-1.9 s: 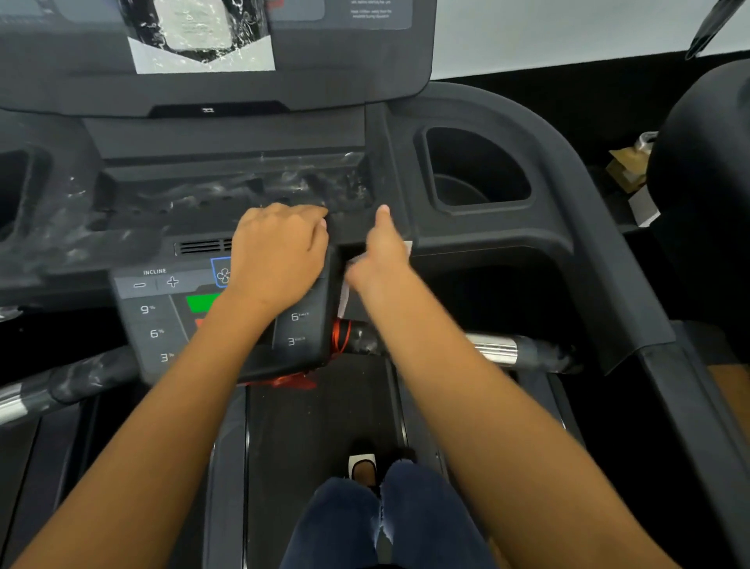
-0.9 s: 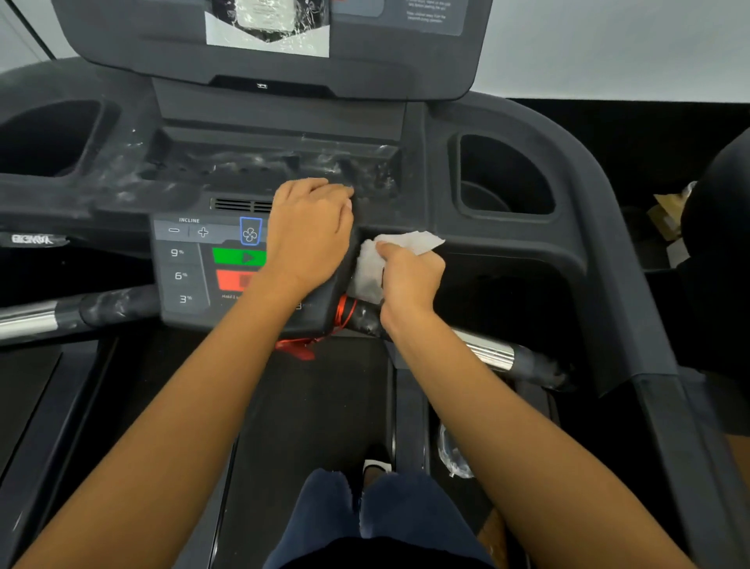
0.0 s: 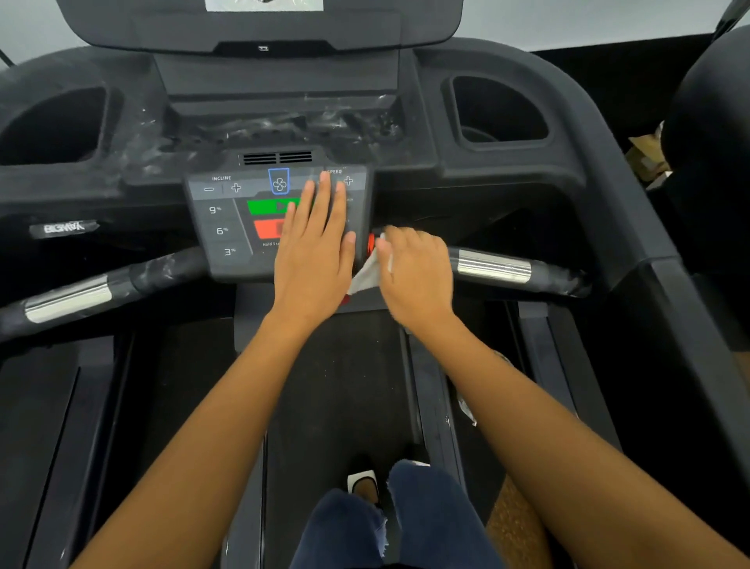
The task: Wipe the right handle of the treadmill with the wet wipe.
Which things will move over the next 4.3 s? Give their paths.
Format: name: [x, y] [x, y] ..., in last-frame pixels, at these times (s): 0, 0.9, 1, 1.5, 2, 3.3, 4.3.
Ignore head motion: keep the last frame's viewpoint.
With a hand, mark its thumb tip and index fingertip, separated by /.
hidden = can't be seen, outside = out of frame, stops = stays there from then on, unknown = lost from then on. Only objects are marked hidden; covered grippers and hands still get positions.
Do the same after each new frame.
white wet wipe: [369, 272] [379, 272] [404, 278] [495, 285] [501, 272] [513, 291] [579, 269]
left hand: [346, 231]/[334, 184] [344, 231]/[332, 186] [342, 232]/[331, 186] [388, 261]/[388, 212] [432, 266]/[421, 232] [460, 258]/[444, 245] [535, 300]/[540, 300]
right hand: [392, 240]/[397, 248] [385, 259]/[396, 242] [407, 266]/[421, 247] [505, 274]/[504, 262] [523, 269]/[522, 260] [535, 255]/[537, 268] [575, 287]/[559, 293]

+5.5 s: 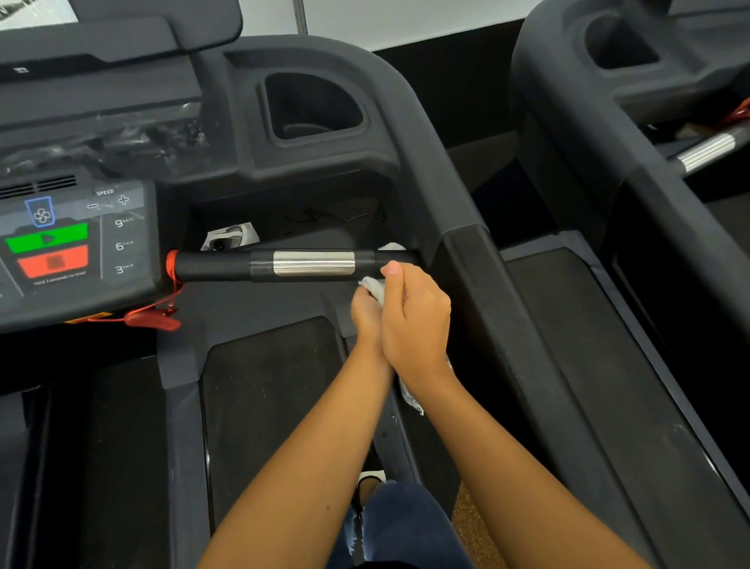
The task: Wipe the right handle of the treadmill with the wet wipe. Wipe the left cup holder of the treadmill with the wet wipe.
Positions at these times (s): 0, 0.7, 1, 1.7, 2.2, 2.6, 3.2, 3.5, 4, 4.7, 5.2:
white wet wipe: [375, 286] hidden hidden [390, 285] [383, 282] [381, 285] [329, 297] [376, 249] [258, 246] [346, 255] [177, 130]
right hand: [399, 266]/[381, 275] [428, 224]/[408, 210] [463, 194]/[443, 183] [389, 298]/[376, 298] [402, 274]/[392, 281] [411, 271]/[395, 279] [350, 276]/[344, 293] [358, 263]/[362, 248] [271, 240]/[285, 251] [289, 236]/[315, 262] [183, 119]/[178, 153]

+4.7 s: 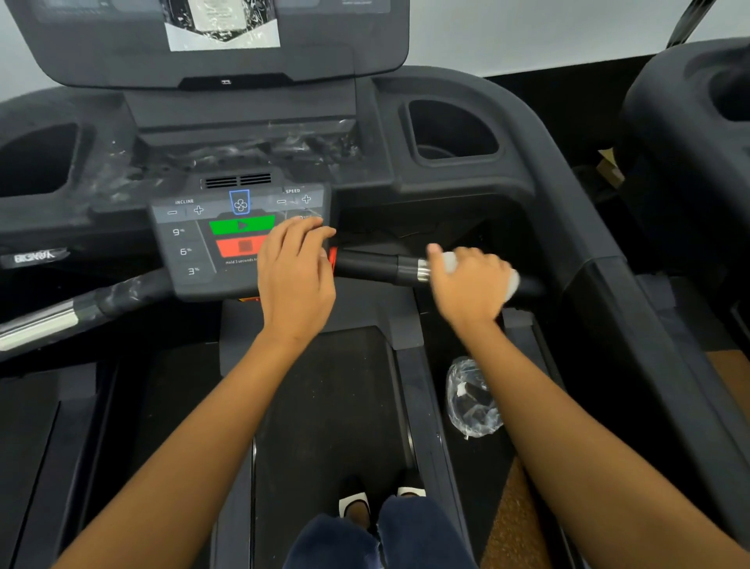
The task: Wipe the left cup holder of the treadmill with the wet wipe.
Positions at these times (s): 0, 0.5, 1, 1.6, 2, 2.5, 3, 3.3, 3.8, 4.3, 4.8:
white wet wipe: [480, 270] [368, 144] [371, 121] [344, 133] [291, 124] [305, 135] [246, 130] [251, 126] [227, 140] [210, 136] [303, 145]
left hand: [315, 247]/[325, 229] [301, 209]/[294, 172] [266, 164]/[253, 145] [261, 161]/[261, 158] [221, 144]/[230, 146] [340, 161]/[310, 135] [272, 147]/[261, 126] [308, 133]/[295, 115] [302, 160]/[288, 150] [234, 176]/[253, 148] [324, 175]/[345, 167]
right hand: [432, 247]/[444, 274] [379, 136]/[360, 164] [345, 145]/[361, 122] [334, 154]/[340, 119] [245, 128]/[278, 127] [363, 104]/[348, 101] [332, 125]/[323, 128] [334, 124]/[323, 126] [351, 112]/[336, 108] [342, 117]/[328, 120] [358, 118]/[345, 116]

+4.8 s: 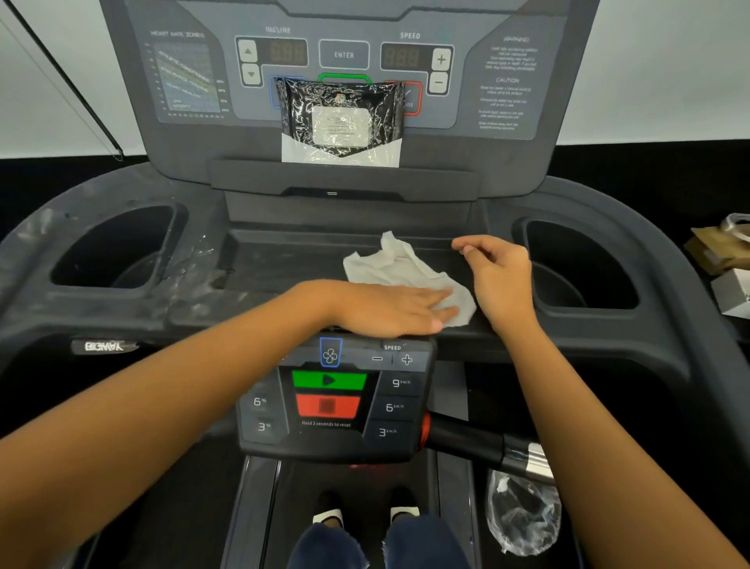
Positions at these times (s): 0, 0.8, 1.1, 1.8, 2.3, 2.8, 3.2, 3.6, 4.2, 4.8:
white wet wipe: [407, 276] [297, 239] [215, 240] [168, 265] [166, 278] [167, 268] [195, 274] [237, 269] [210, 257] [171, 252]
left hand: [428, 321]/[450, 303] [322, 273]/[340, 251] [251, 277]/[252, 247] [210, 279]/[186, 246] [191, 309]/[172, 267] [214, 304]/[199, 264] [206, 321]/[232, 281] [251, 300]/[292, 286] [230, 293]/[261, 275] [207, 266]/[203, 245]
right hand: [472, 247]/[457, 241] [435, 241]/[421, 237] [355, 257]/[347, 259] [276, 286]/[295, 263] [275, 283]/[295, 260] [267, 281]/[296, 255] [306, 258]/[302, 232] [321, 236]/[324, 247] [338, 229]/[326, 242] [241, 277]/[257, 277]

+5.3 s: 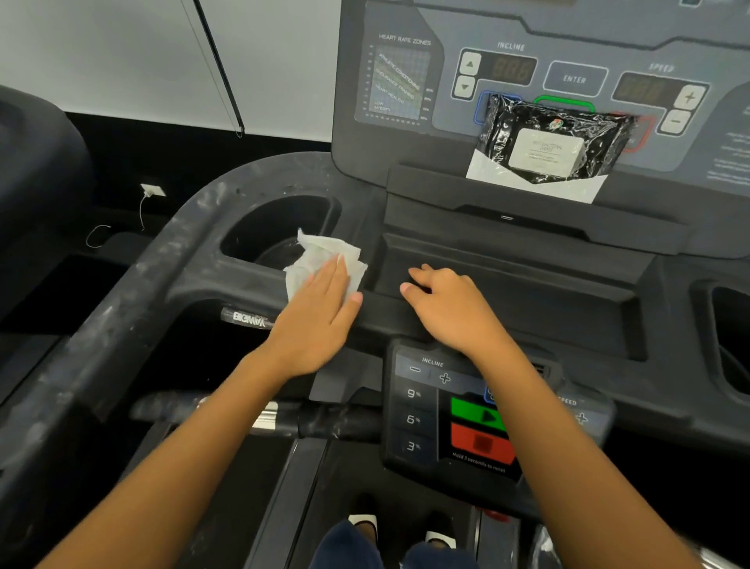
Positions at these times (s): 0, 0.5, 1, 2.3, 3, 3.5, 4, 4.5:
white wet wipe: [325, 263] [337, 241] [338, 215] [336, 202] [255, 161] [302, 162] [293, 172] [315, 174]
left hand: [357, 294]/[344, 258] [366, 275]/[350, 234] [383, 238]/[363, 203] [387, 230]/[368, 195] [285, 163]/[285, 158] [319, 192]/[315, 170] [302, 205]/[310, 196] [344, 207]/[348, 202]
right hand: [405, 282]/[409, 269] [403, 283]/[409, 268] [405, 283]/[414, 266] [388, 282]/[402, 258] [373, 264]/[377, 232] [324, 245]/[333, 212] stops

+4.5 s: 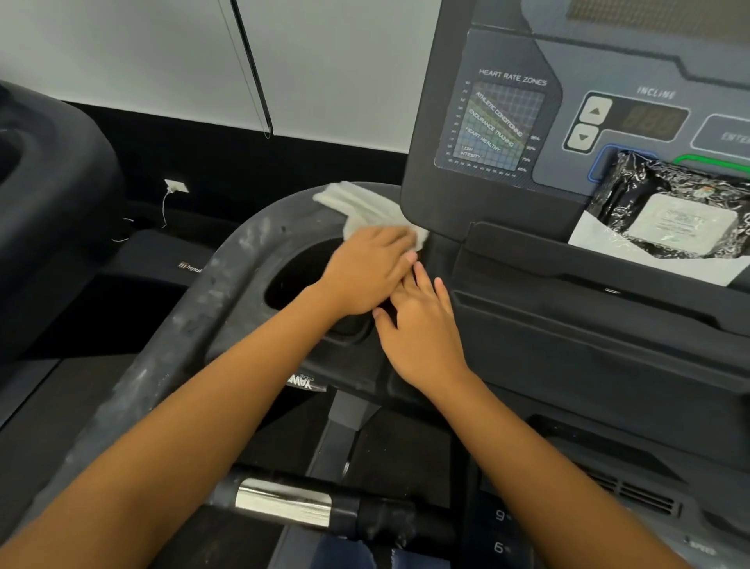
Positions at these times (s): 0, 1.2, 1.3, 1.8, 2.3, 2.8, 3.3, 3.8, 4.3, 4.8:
white wet wipe: [370, 214] [286, 203] [255, 224] [266, 210] [265, 213] [340, 284] [359, 279] [377, 275] [358, 327] hidden
left hand: [404, 255]/[404, 244] [280, 229]/[272, 197] [257, 246]/[248, 212] [271, 245]/[254, 212] [272, 222]/[271, 217] [360, 313]/[358, 286] [352, 325]/[334, 333] [369, 289]/[379, 295] [350, 321]/[345, 340] [314, 302]/[311, 295]

